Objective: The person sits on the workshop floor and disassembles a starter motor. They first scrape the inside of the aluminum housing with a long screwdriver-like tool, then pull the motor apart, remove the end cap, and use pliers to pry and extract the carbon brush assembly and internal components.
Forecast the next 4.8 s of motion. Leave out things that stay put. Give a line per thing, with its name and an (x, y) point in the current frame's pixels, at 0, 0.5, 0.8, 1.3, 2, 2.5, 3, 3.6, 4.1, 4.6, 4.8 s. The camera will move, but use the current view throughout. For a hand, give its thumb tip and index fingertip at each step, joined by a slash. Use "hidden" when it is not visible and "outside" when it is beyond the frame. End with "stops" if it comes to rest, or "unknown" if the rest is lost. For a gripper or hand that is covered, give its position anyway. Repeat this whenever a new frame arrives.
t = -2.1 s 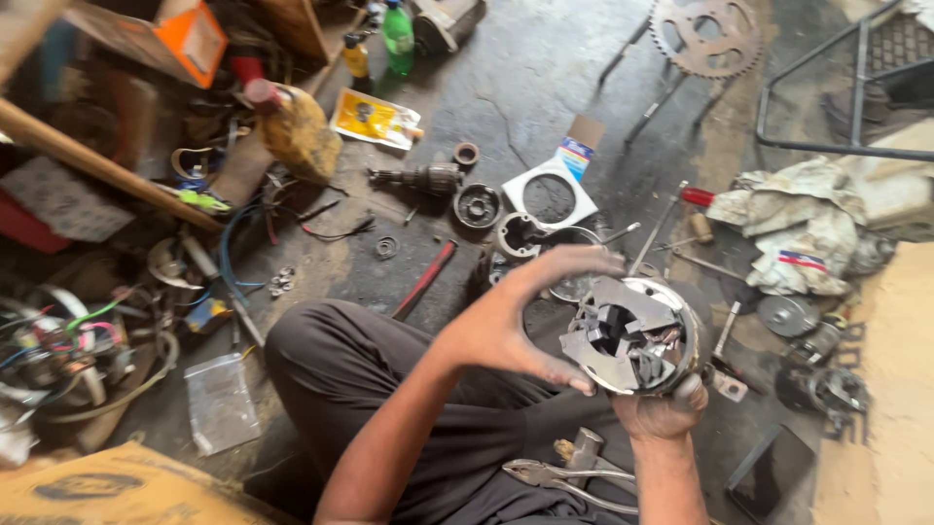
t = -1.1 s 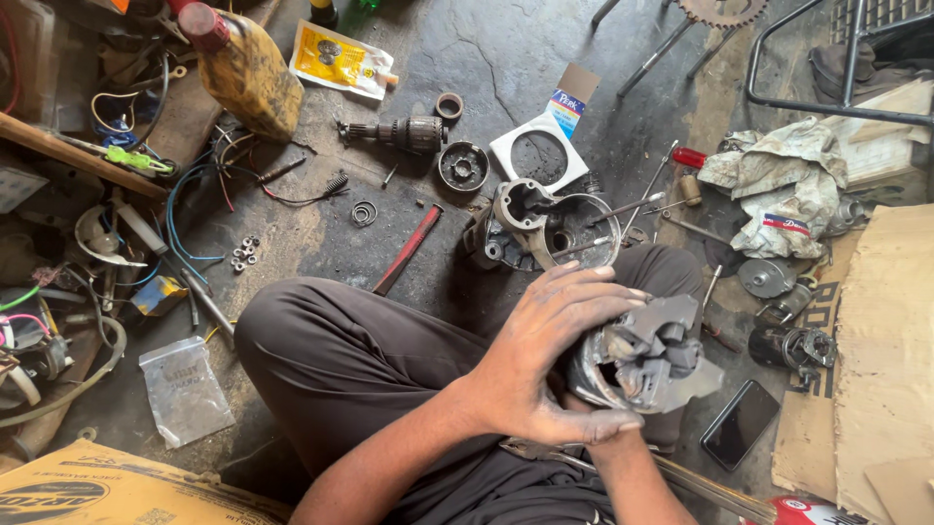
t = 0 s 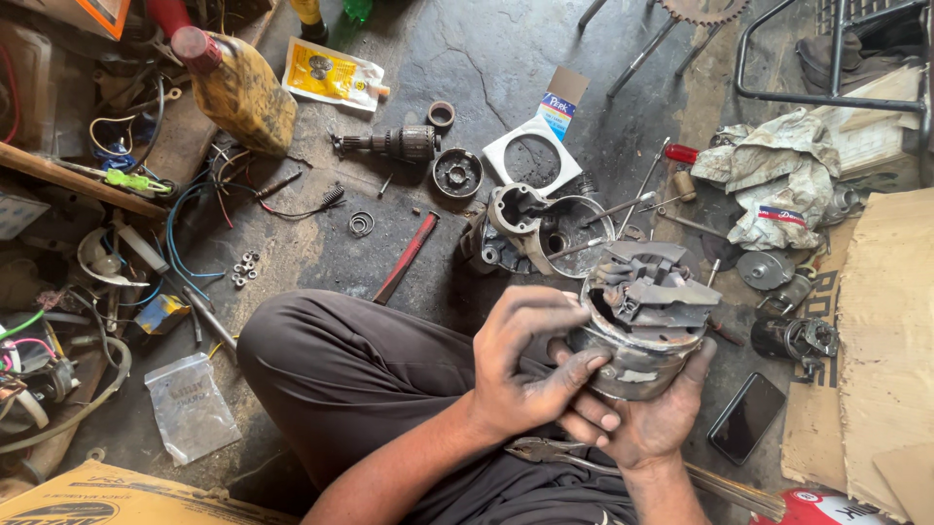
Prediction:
cylindrical starter motor body with brush holder: (644, 324) (645, 318) (639, 319) (648, 320) (671, 350) (673, 375) (654, 365) (655, 349) (673, 349) (641, 337) (634, 334)
left hand: (599, 357)/(578, 308) (603, 367)/(600, 350) (610, 402)/(604, 378) (454, 360)/(469, 349) (614, 390)/(593, 327) (589, 383)/(585, 362) (593, 376)/(592, 356) (448, 237)/(431, 213) (591, 394)/(594, 328) (592, 389)/(586, 331) (591, 383)/(581, 329)
right hand: (721, 345)/(596, 338) (709, 340)/(604, 346) (694, 334)/(608, 325) (725, 339)/(592, 321) (737, 404)/(663, 288) (700, 443)/(706, 323) (678, 426)/(694, 313) (667, 411)/(698, 308) (663, 407)/(718, 309) (653, 389)/(656, 292) (650, 385)/(650, 290)

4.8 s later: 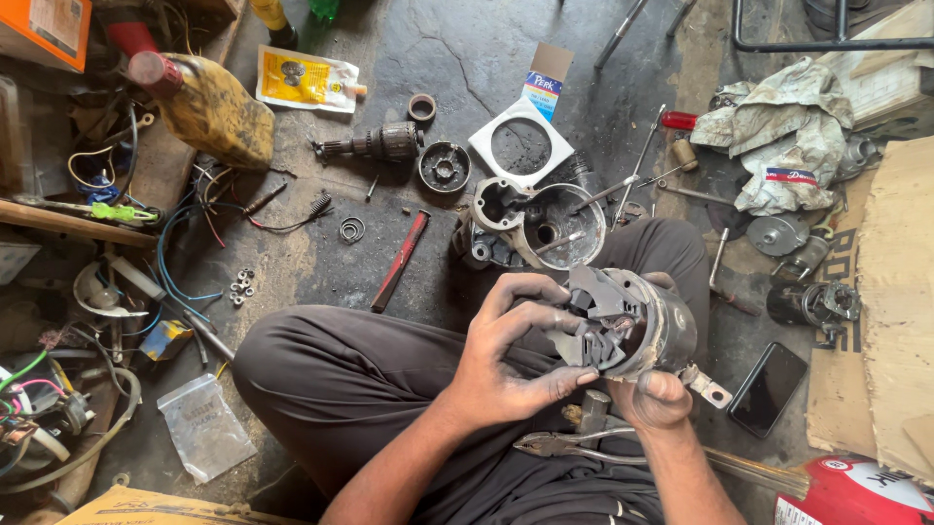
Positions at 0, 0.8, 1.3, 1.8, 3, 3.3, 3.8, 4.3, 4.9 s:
cylindrical starter motor body with brush holder: (630, 325) (631, 318) (630, 322) (629, 318) (648, 314) (655, 303) (648, 312) (638, 316) (621, 310)
left hand: (588, 382)/(572, 326) (573, 364)/(564, 308) (559, 352)/(560, 316) (554, 342)/(558, 307) (553, 336)/(561, 306) (566, 364)/(571, 341) (610, 385)/(589, 354) (599, 383)/(597, 348) (586, 346)/(574, 326)
right hand: (650, 378)/(647, 275) (634, 371)/(654, 275) (625, 378)/(671, 280) (611, 370)/(673, 281) (630, 367)/(713, 292) (660, 350)/(675, 279) (681, 360)/(669, 289) (681, 362)/(654, 304) (650, 346)/(643, 270)

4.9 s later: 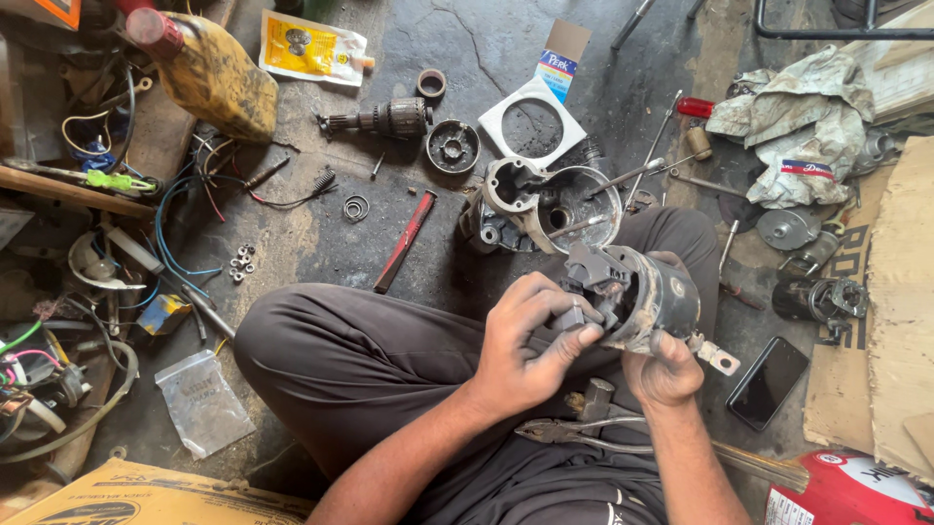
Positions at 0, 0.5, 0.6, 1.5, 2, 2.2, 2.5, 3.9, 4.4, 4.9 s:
cylindrical starter motor body with brush holder: (633, 299) (629, 314) (625, 319) (623, 309) (643, 322) (644, 325) (654, 325) (635, 314) (644, 315) (598, 327)
left hand: (598, 334)/(586, 314) (561, 299)/(560, 260) (576, 314)/(577, 268) (573, 298)/(555, 284) (571, 314)/(565, 302) (574, 323)/(564, 313) (575, 333)/(567, 323) (577, 300)/(577, 286) (584, 325)/(582, 270) (609, 400)/(602, 281)
right hand: (661, 337)/(656, 259) (706, 334)/(626, 280) (703, 321)/(606, 289) (655, 348)/(637, 266) (659, 372)/(691, 273) (667, 366)/(678, 268) (723, 344)/(661, 264) (706, 311)/(592, 299) (693, 301)/(596, 303) (647, 308)/(593, 294)

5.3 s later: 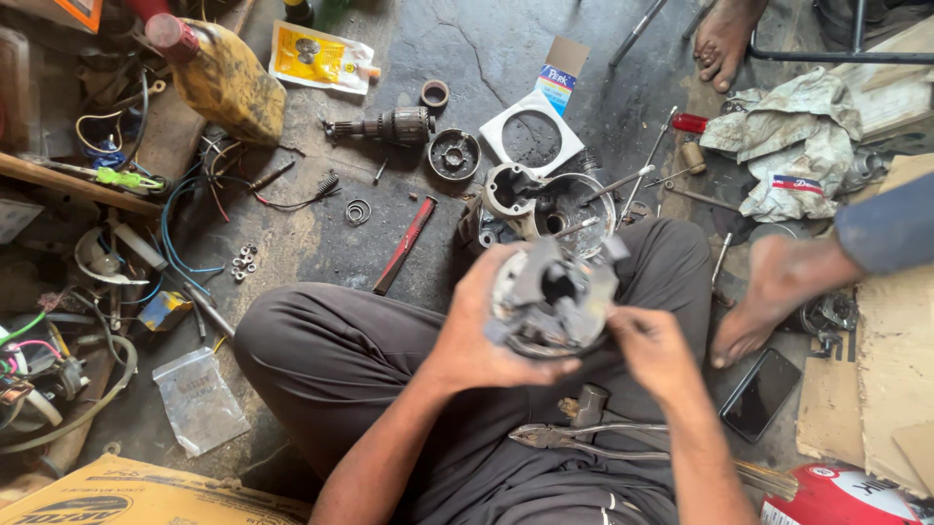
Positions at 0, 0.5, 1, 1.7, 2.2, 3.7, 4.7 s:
cylindrical starter motor body with brush holder: (552, 300) (403, 247) (447, 240) (482, 257) (495, 261) (516, 260) (513, 279)
metal pliers: (559, 437) (559, 437) (560, 438) (645, 358) (561, 294) (556, 296) (615, 299)
left hand: (566, 365)/(535, 251) (444, 295)/(404, 223) (493, 285)/(408, 216) (513, 296)/(418, 232) (517, 290)/(439, 238) (523, 294)/(465, 229) (512, 292)/(466, 263)
right hand: (613, 311)/(602, 321) (687, 258)/(692, 236) (621, 452)/(599, 409) (720, 408)/(687, 363) (715, 321)/(656, 236) (698, 289)/(655, 251) (741, 288)/(707, 245)

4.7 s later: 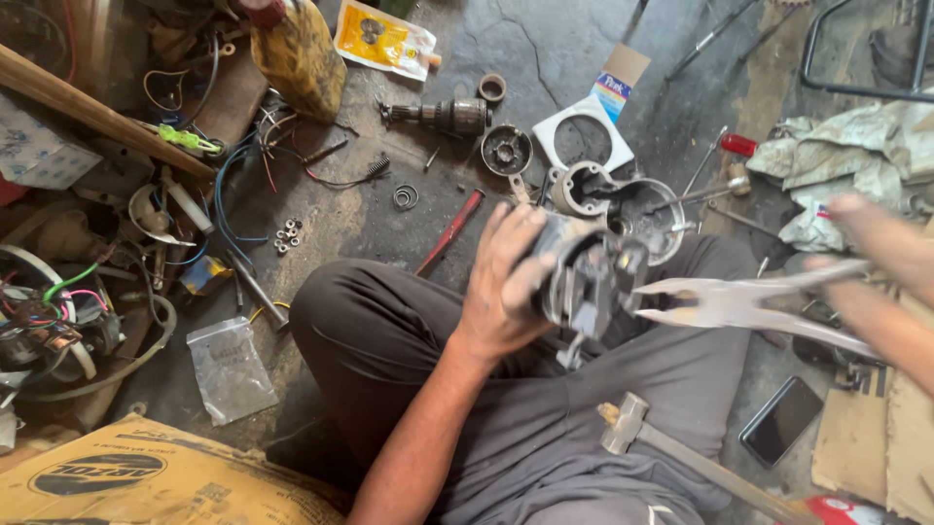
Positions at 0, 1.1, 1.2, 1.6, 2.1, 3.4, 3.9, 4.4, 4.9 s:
cylindrical starter motor body with brush holder: (584, 277) (564, 273) (565, 272) (573, 278) (571, 276) (602, 297) (597, 319) (548, 332) (562, 314)
metal pliers: (730, 303) (683, 262) (682, 262) (694, 256) (690, 258) (725, 265) (835, 310) (719, 351) (696, 303)
left hand: (573, 292)/(545, 256) (570, 292)/(554, 271) (570, 292)/(553, 273) (569, 289)/(563, 283) (573, 293)/(562, 278) (583, 307)/(588, 295) (608, 382)/(565, 259) (473, 288)/(607, 326) (488, 274)/(616, 305)
right hand: (820, 309)/(792, 263) (815, 318)/(775, 235) (817, 315)/(786, 260) (839, 278)/(831, 250) (823, 292)/(806, 252) (848, 246)/(841, 194) (852, 369)/(824, 317) (800, 400)/(764, 349) (789, 363)/(751, 312)

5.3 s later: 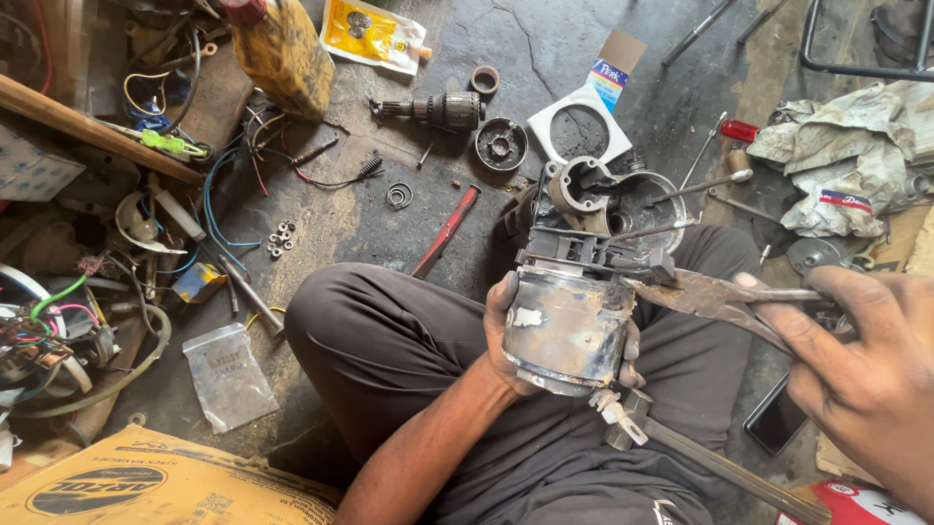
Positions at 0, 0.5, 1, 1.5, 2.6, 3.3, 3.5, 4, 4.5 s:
cylindrical starter motor body with brush holder: (572, 315) (572, 301) (536, 292) (550, 297) (544, 309) (541, 304) (553, 302) (570, 320) (572, 320)
metal pliers: (711, 298) (697, 290) (725, 280) (682, 268) (682, 323) (683, 285) (689, 283) (695, 289) (697, 296)
left hand: (496, 275)/(623, 307) (523, 284)/(597, 273) (462, 262)/(589, 274) (473, 269)/(602, 283) (495, 283)/(567, 276) (467, 263)/(594, 291) (482, 265)/(605, 289) (499, 275)/(618, 305) (505, 272)/(621, 301)
right hand: (803, 358)/(771, 301) (772, 362)/(755, 323) (806, 353)/(774, 298) (774, 324)/(729, 261) (774, 397)/(715, 335) (798, 343)/(745, 282) (791, 342)/(743, 283) (759, 345)/(733, 299) (751, 344)/(729, 303)

